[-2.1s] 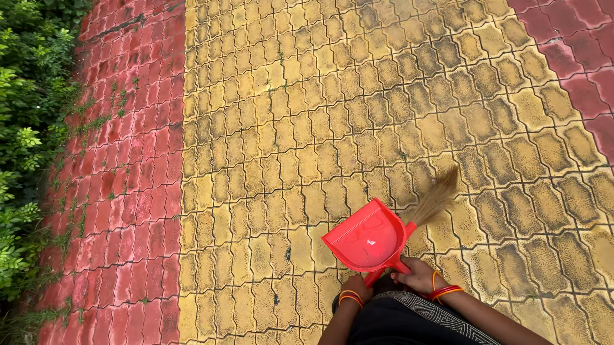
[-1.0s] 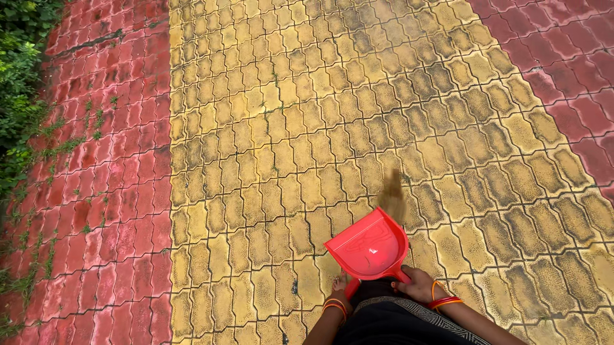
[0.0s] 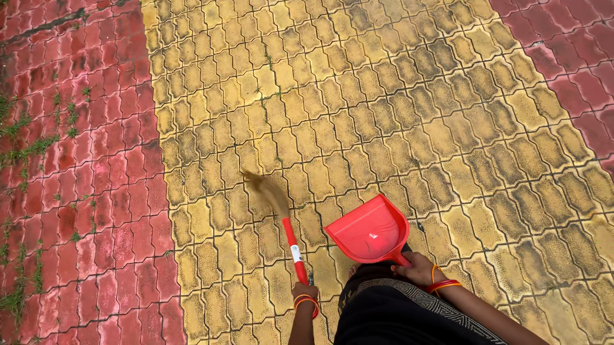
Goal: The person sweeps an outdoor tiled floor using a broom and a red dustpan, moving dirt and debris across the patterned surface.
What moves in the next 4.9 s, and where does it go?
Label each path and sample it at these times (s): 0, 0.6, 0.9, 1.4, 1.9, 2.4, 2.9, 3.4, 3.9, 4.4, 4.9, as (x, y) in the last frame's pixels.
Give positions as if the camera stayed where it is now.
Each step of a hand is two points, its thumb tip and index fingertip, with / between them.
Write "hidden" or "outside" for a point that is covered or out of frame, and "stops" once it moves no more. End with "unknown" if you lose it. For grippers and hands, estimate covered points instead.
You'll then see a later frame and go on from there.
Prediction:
grass broom with red handle: (286, 218) (359, 181) (268, 199) (361, 146) (381, 142) (241, 152) (334, 109) (265, 110) (295, 97) (368, 82) (229, 78)
red plastic dustpan: (371, 232) (350, 221) (357, 202) (365, 183) (363, 167) (347, 139) (323, 138) (316, 126) (338, 106) (339, 94) (333, 71)
left hand: (313, 285)/(306, 284) (329, 293)/(320, 291) (304, 263)/(298, 267) (372, 234)/(361, 233) (343, 230)/(331, 232) (278, 191)/(273, 196) (315, 188)/(310, 184) (274, 177)/(269, 181) (313, 143)/(307, 145) (331, 140)/(324, 141) (261, 121)/(256, 127)
right hand: (394, 269)/(397, 268) (378, 253)/(381, 250) (384, 232)/(386, 231) (393, 209)/(395, 210) (391, 192)/(391, 193) (369, 166)/(373, 169) (341, 162)/(347, 165) (337, 148)/(344, 148) (356, 127)/(360, 130) (361, 113)/(362, 115) (349, 91)/(353, 94)

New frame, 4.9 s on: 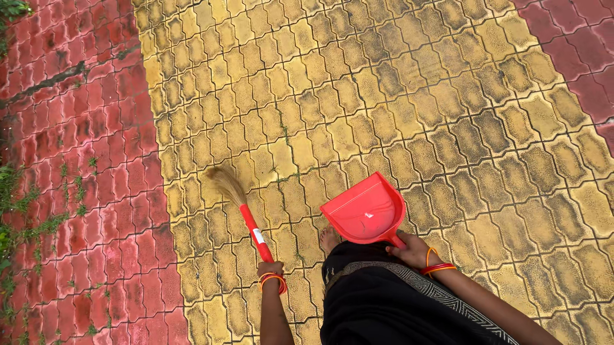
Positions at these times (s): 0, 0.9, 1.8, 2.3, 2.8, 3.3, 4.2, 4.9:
grass broom with red handle: (244, 207) (299, 167) (350, 120) (265, 151) (335, 95) (226, 125) (260, 89) (284, 57)
red plastic dustpan: (367, 212) (325, 195) (336, 146) (333, 144) (313, 121) (291, 121) (270, 98) (280, 66)
left hand: (282, 262)/(276, 266) (283, 251)/(277, 247) (330, 210)/(319, 214) (280, 212)/(274, 218) (291, 187)/(284, 188) (234, 184)/(227, 193) (241, 162)/(238, 163) (270, 123)/(266, 124)
right hand: (388, 250)/(392, 245) (343, 228)/(349, 225) (357, 175)/(364, 172) (357, 169)/(362, 166) (330, 147)/(339, 147) (306, 145)/(315, 145) (285, 118)/(295, 117) (295, 82)/(303, 84)

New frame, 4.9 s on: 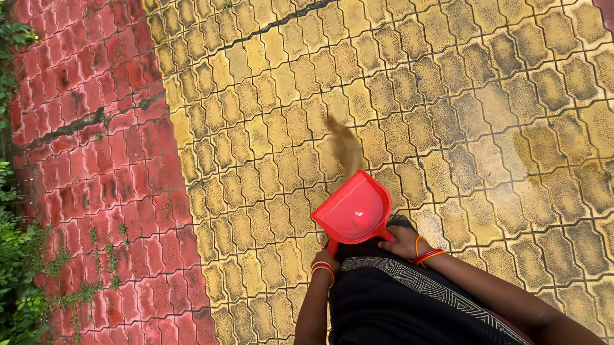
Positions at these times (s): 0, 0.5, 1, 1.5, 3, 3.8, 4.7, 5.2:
grass broom with red handle: (350, 170) (317, 154) (218, 161) (343, 140) (298, 100) (317, 50) (229, 49) (312, 29)
red plastic dustpan: (356, 211) (349, 170) (325, 165) (307, 163) (320, 111) (308, 80) (294, 56) (280, 51)
left hand: (337, 262)/(329, 257) (288, 241)/(282, 239) (245, 202)/(243, 206) (292, 211)/(290, 205) (280, 182)/(272, 182) (283, 134)/(280, 133) (245, 96)/(242, 101) (263, 109)/(260, 110)
right hand: (380, 245)/(386, 238) (363, 208)/(370, 206) (335, 200)/(344, 197) (318, 196)/(328, 193) (340, 139)/(351, 138) (321, 109)/(330, 105) (302, 95)/(305, 88) (291, 85)/(293, 79)

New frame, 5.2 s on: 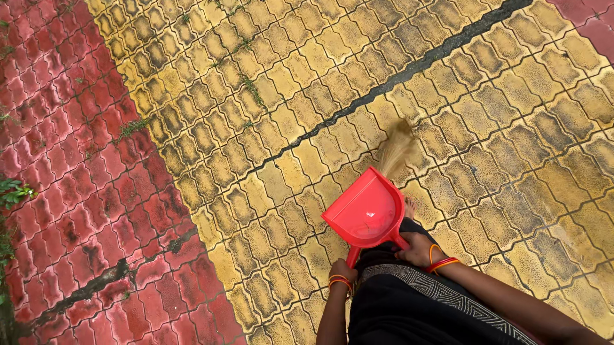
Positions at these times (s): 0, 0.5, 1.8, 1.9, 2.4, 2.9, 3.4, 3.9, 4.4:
grass broom with red handle: (384, 170) (258, 209) (240, 172) (251, 161) (357, 103) (238, 129) (340, 104) (334, 86) (229, 92)
red plastic dustpan: (367, 211) (367, 189) (360, 128) (355, 127) (338, 135) (332, 119) (359, 105) (353, 92) (337, 79)
left hand: (355, 270)/(348, 268) (306, 253)/(302, 258) (282, 205)/(279, 211) (287, 196)/(286, 201) (318, 181)/(314, 179) (274, 178)/(272, 185) (343, 162)/(338, 163) (324, 158)/(318, 158) (263, 129)/(259, 135)
right hand: (399, 255)/(392, 241) (404, 226)/(396, 213) (385, 165)/(384, 157) (377, 165)/(376, 158) (357, 170)/(356, 164) (354, 150)/(356, 146) (380, 135)/(381, 132) (378, 118)/(379, 116) (357, 105)/(359, 104)

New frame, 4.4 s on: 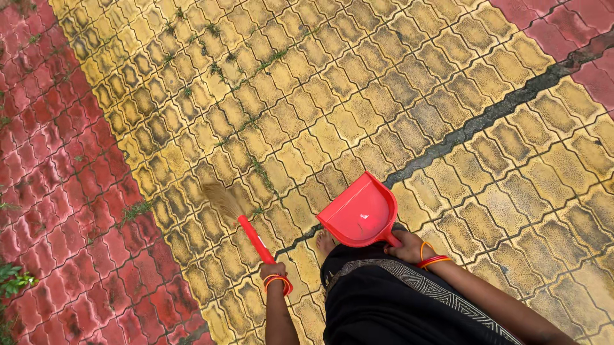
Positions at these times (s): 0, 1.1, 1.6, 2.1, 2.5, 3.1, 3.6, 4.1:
grass broom with red handle: (242, 218) (214, 206) (302, 168) (285, 156) (238, 156) (357, 134) (193, 151) (280, 104)
red plastic dustpan: (362, 213) (321, 197) (311, 198) (307, 174) (327, 162) (328, 151) (312, 128) (288, 117)
left hand: (281, 262)/(277, 265) (251, 255)/(252, 260) (304, 238)/(297, 236) (285, 235)/(280, 237) (273, 196)/(271, 199) (336, 201)/(329, 197) (237, 189)/(235, 196) (280, 161)/(278, 157)
right hand: (387, 251)/(388, 244) (338, 232)/(342, 226) (328, 229)/(332, 222) (333, 202)/(337, 192) (352, 187)/(356, 181) (356, 175)/(358, 170) (335, 152)/(339, 149) (306, 141)/(310, 139)

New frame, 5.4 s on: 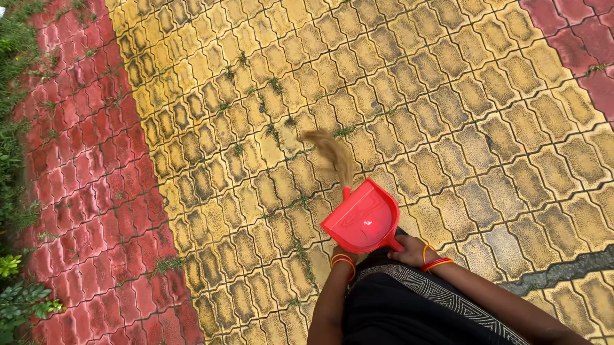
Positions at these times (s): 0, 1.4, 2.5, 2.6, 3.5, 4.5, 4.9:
grass broom with red handle: (346, 188) (348, 146) (348, 144) (357, 154) (308, 102) (227, 83) (309, 70)
red plastic dustpan: (366, 219) (343, 180) (321, 171) (320, 170) (332, 120) (338, 89) (322, 80)
left hand: (355, 250)/(349, 245) (321, 224)/(317, 220) (318, 204)/(318, 198) (313, 211)/(311, 206) (314, 162)/(309, 159) (251, 130)/(248, 134) (297, 132)/(293, 130)
right hand: (389, 256)/(395, 246) (360, 213)/(365, 208) (335, 204)/(342, 200) (333, 202)/(341, 196) (350, 147)/(357, 145) (354, 117)/(358, 115) (337, 104)/(341, 104)

